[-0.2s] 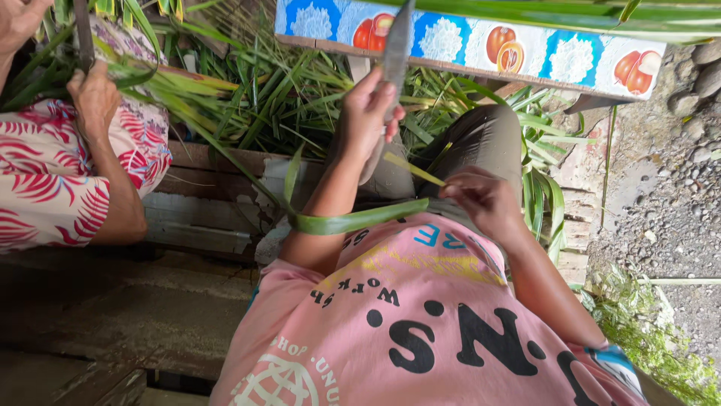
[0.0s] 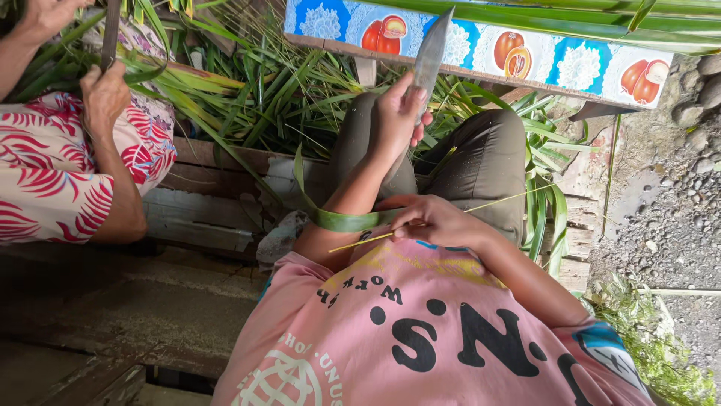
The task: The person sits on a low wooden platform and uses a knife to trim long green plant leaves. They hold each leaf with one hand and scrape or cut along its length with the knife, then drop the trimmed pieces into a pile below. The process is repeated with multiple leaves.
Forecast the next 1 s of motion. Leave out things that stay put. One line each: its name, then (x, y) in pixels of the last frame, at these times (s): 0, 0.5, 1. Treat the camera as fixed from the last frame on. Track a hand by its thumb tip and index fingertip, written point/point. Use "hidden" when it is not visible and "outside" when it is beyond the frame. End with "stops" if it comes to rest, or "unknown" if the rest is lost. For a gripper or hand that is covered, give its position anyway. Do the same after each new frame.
knife with broad steel blade: (419, 95) (394, 186) (392, 131)
long green palm leaf with thin midrib: (358, 222) (522, 118) (413, 155)
left hand: (422, 93)/(428, 77) (400, 201)/(411, 191) (397, 135)/(395, 120)
right hand: (397, 231)/(400, 241) (565, 155)/(565, 153) (424, 161)/(416, 162)

